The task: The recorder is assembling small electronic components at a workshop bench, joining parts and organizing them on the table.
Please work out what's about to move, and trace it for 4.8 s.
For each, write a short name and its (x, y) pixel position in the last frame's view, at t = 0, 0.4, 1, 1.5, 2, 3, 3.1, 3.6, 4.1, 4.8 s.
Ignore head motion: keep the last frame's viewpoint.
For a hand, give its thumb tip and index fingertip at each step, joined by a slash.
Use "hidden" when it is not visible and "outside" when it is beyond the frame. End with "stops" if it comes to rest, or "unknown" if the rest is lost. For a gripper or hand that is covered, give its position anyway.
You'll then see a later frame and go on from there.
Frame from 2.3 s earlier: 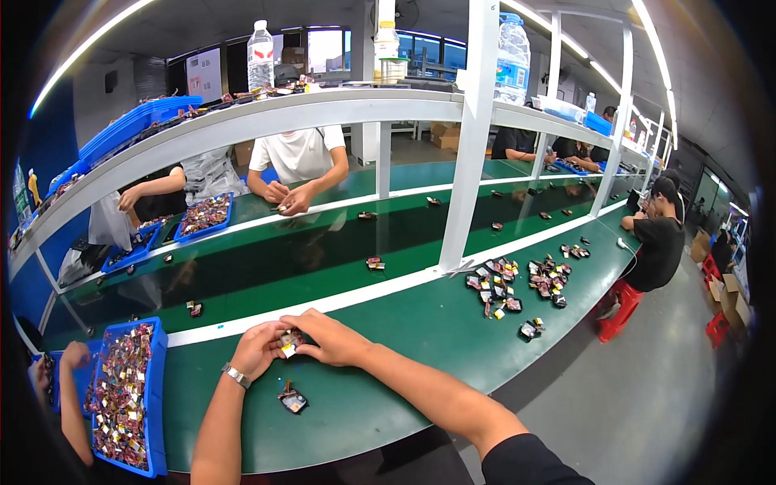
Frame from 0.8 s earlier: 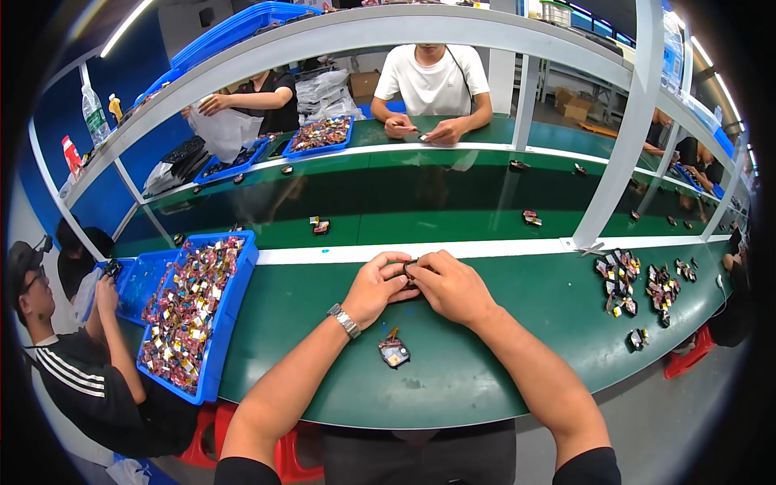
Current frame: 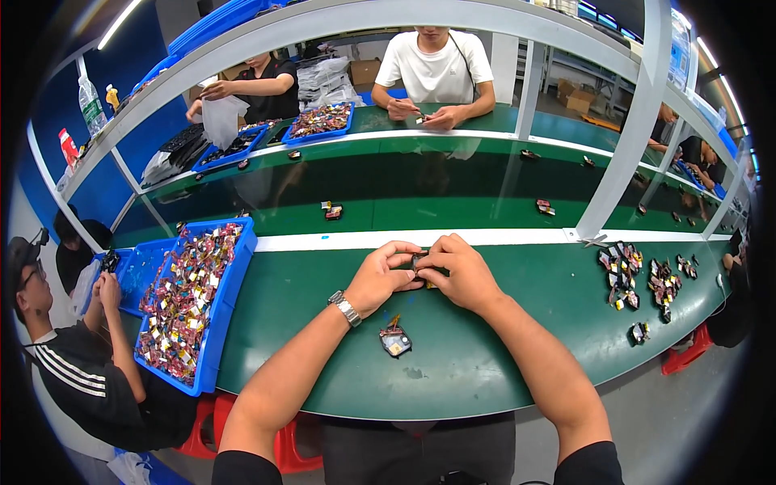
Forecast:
small black electronic module with battery: (421, 267) (421, 265) (418, 262) (416, 254) (415, 255) (415, 254) (415, 251) (414, 257) (412, 259) (436, 241)
left hand: (411, 272)/(419, 251) (414, 271)/(420, 251) (412, 266)/(417, 250) (408, 259)/(409, 243) (406, 258)/(410, 244) (405, 256)/(406, 243) (405, 256)/(406, 243) (408, 256)/(410, 243) (408, 256)/(409, 245) (407, 251)/(405, 231)
right hand: (426, 275)/(424, 268) (425, 278)/(424, 271) (422, 270)/(422, 264) (421, 269)/(415, 260) (423, 266)/(418, 258) (418, 267)/(413, 259) (418, 268)/(412, 259) (421, 260)/(424, 255) (422, 265)/(420, 256) (433, 241)/(434, 227)

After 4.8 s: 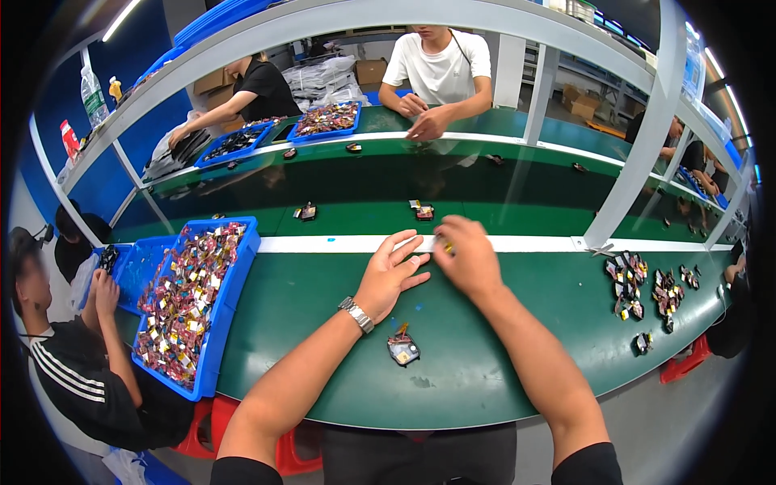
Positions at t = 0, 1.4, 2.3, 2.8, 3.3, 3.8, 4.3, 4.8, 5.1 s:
small black electronic module with battery: (446, 246) (550, 216) stops
small black electronic module with battery: (422, 211) (454, 276) (442, 281) (447, 279) (445, 275) (445, 271) (437, 270) (436, 268) (447, 264)
left hand: (418, 256)/(416, 235) (412, 263)/(419, 245) (406, 269)/(408, 251) (414, 279)/(412, 254) (412, 271)/(411, 254) (426, 273)/(427, 257) (418, 271)/(423, 257) (414, 268)/(415, 253) (419, 271)/(421, 255)
right hand: (444, 246)/(445, 232) (434, 278)/(430, 253) (419, 272)/(420, 263) (422, 278)/(428, 278) (421, 286)/(423, 284) (433, 282)/(433, 276) (429, 279)/(429, 272) (429, 279)/(425, 270) (433, 282)/(432, 270)

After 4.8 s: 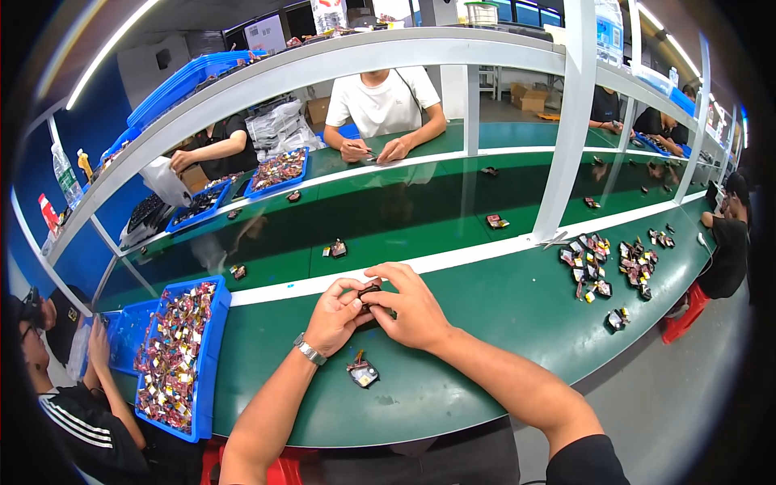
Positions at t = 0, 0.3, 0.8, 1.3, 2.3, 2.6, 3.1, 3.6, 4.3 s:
small black electronic module with battery: (369, 297) (393, 291) (420, 297) (410, 298) (386, 302) (377, 298) (435, 221) (508, 215) (508, 215)
small black electronic module with battery: (335, 249) (335, 249) (335, 249) (335, 249) (335, 249) (335, 249) (335, 249) (406, 234) (401, 292)
left hand: (361, 299)/(361, 286) (365, 301)/(367, 286) (355, 294)/(351, 281) (352, 289)/(350, 278) (343, 294)/(343, 280) (341, 295)/(341, 276) (372, 297)/(374, 287) (338, 280)/(341, 277) (324, 274)/(337, 277)
right hand: (376, 307)/(369, 299) (380, 308)/(376, 298) (366, 305)/(366, 303) (364, 303)/(364, 293) (355, 307)/(355, 294) (356, 305)/(355, 293) (436, 228)/(439, 222) (384, 245)/(401, 228) (376, 292)/(377, 262)

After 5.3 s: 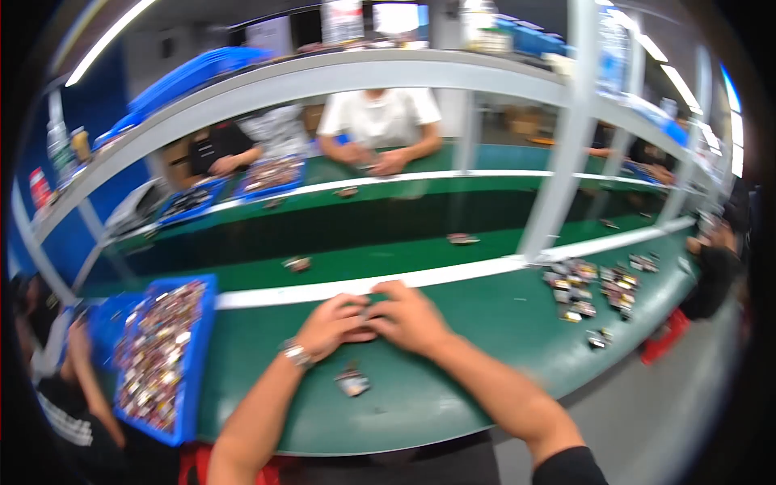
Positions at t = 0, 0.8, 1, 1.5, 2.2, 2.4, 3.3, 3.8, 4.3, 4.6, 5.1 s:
small black electronic module with battery: (367, 314) (386, 327) (383, 327) (368, 314) (375, 314) (364, 317) (371, 308) (357, 308) (361, 311) (359, 307) (352, 307)
left hand: (357, 316)/(362, 301) (348, 329)/(344, 306) (345, 323)/(343, 307) (350, 317)/(355, 304) (346, 316)/(351, 303) (325, 319)/(326, 305) (339, 318)/(343, 303) (339, 320)/(341, 307) (336, 321)/(339, 309) (339, 318)/(342, 305) (335, 314)/(337, 299)
right hand: (370, 324)/(367, 315) (354, 328)/(358, 326) (354, 332)/(356, 329) (363, 325)/(362, 316) (356, 324)/(352, 316) (332, 327)/(332, 321) (354, 326)/(351, 315) (353, 325)/(348, 316) (352, 327)/(348, 317) (354, 324)/(349, 315) (357, 321)/(354, 310)

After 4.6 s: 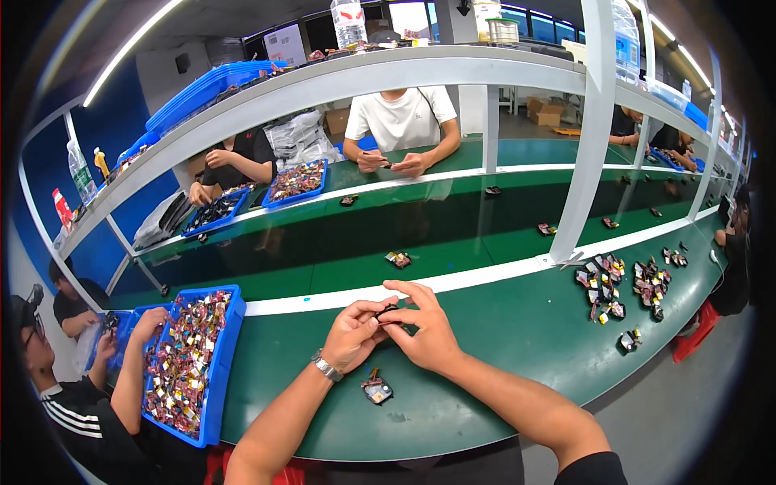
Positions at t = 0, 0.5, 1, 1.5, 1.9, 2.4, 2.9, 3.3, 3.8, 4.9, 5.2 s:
small black electronic module with battery: (387, 314) (381, 315) (338, 343) (342, 346) (352, 344) (494, 246) (557, 245) stops
small black electronic module with battery: (398, 259) (398, 259) (398, 259) (398, 259) (398, 259) (398, 259) (503, 252) (496, 271) (493, 265) (461, 351) (366, 354)
left hand: (375, 321)/(378, 308) (371, 317)/(374, 302) (375, 311)/(380, 297) (379, 312)/(383, 299) (377, 313)/(381, 298) (373, 305)/(374, 287) (367, 306)/(370, 299) (365, 304)/(368, 297) (368, 312)/(373, 306) (374, 313)/(378, 310) (362, 300)/(380, 310)
right hand: (389, 327)/(384, 319) (392, 324)/(389, 313) (389, 318)/(390, 310) (391, 315)/(392, 311) (387, 319)/(388, 309) (473, 253)/(477, 242) (433, 260)/(447, 249) (432, 256)/(442, 251) (435, 262)/(445, 253) (413, 309)/(414, 281) (388, 328)/(378, 295)

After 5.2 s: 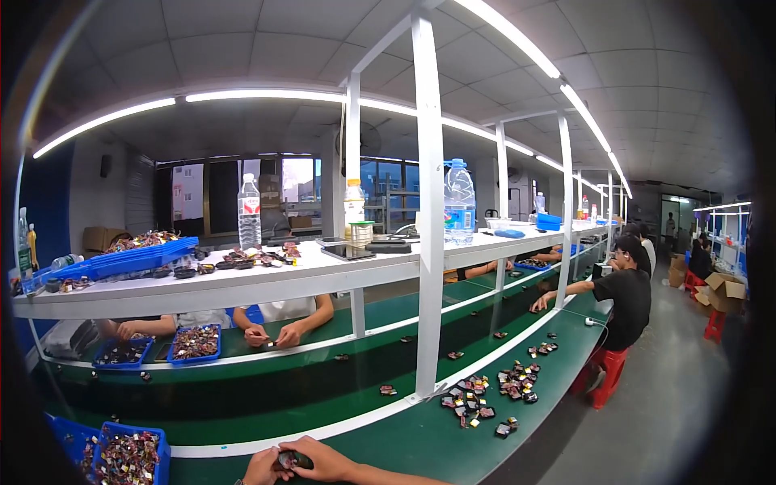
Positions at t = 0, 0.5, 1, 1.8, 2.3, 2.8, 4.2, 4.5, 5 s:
small black electronic module with battery: (289, 460) (298, 458) (313, 474) (280, 449) (332, 449) (310, 440) (347, 474) (343, 476) (296, 443)
left hand: (270, 447)/(286, 455) (278, 452)/(287, 448) (284, 461)/(290, 453) (295, 465)/(297, 452) (279, 451)/(284, 448) (298, 457)/(302, 450) (284, 451)/(284, 437) (286, 457)/(286, 446) (294, 463)/(295, 453)
right hand: (296, 465)/(283, 442) (302, 462)/(291, 447) (302, 465)/(302, 460) (313, 464)/(299, 453) (298, 463)/(296, 454) (313, 468)/(309, 460) (301, 462)/(297, 456) (298, 463)/(295, 458) (306, 467)/(304, 463)

